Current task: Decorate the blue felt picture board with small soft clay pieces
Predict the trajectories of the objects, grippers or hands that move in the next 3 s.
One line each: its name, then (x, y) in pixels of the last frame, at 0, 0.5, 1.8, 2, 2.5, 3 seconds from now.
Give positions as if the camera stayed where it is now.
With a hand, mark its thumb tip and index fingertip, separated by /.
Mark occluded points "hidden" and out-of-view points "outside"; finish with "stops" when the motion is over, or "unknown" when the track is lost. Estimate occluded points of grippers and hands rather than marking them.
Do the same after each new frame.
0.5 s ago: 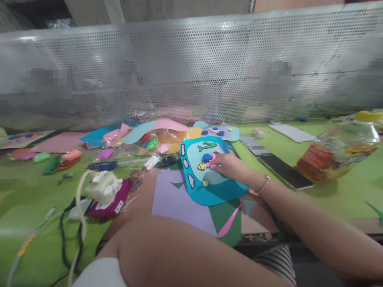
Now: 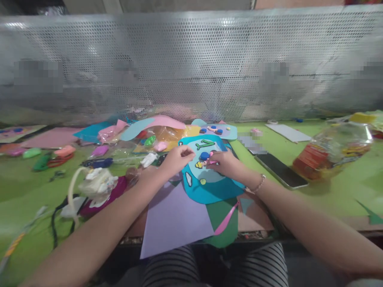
left hand: (196, 155)/(196, 157) (193, 164)/(196, 163) (205, 201)/(211, 173) (205, 202)/(211, 174) (207, 196)/(207, 172) (207, 197)/(207, 171)
right hand: (207, 166)/(208, 166) (209, 164)/(205, 166) (214, 163)/(205, 164) (210, 163)/(206, 163) (214, 163)/(203, 161) (217, 163)/(203, 161)

